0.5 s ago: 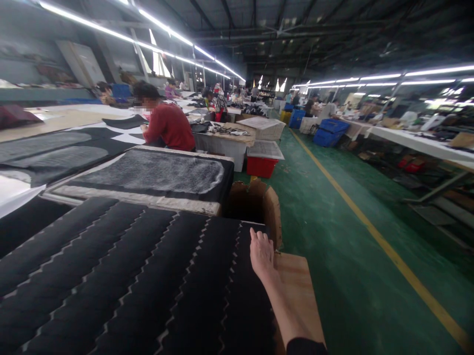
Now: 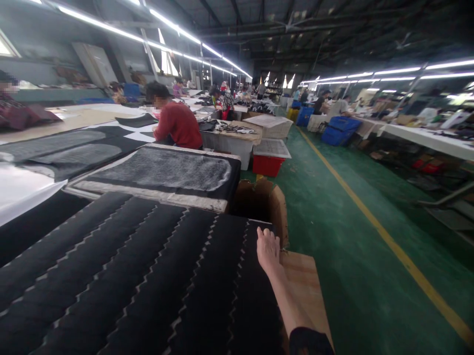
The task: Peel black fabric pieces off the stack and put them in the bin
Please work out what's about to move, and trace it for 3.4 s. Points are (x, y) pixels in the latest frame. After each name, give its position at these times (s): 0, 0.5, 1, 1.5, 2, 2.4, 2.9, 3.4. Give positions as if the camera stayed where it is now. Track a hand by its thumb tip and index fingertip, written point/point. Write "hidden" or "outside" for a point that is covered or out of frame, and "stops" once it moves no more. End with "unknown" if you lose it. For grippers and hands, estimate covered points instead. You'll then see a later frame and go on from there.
right hand: (263, 238)/(256, 230) (247, 286)/(247, 270) outside outside outside outside outside outside

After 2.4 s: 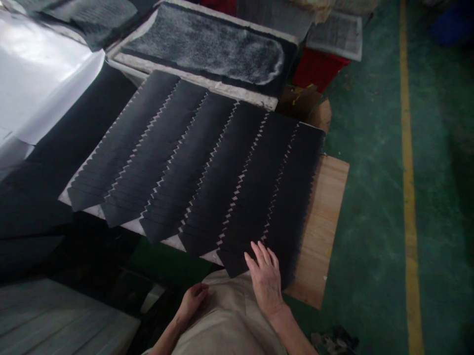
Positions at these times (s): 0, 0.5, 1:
right hand: (252, 264)/(244, 254) (255, 260)/(248, 252) (258, 246)/(253, 230)

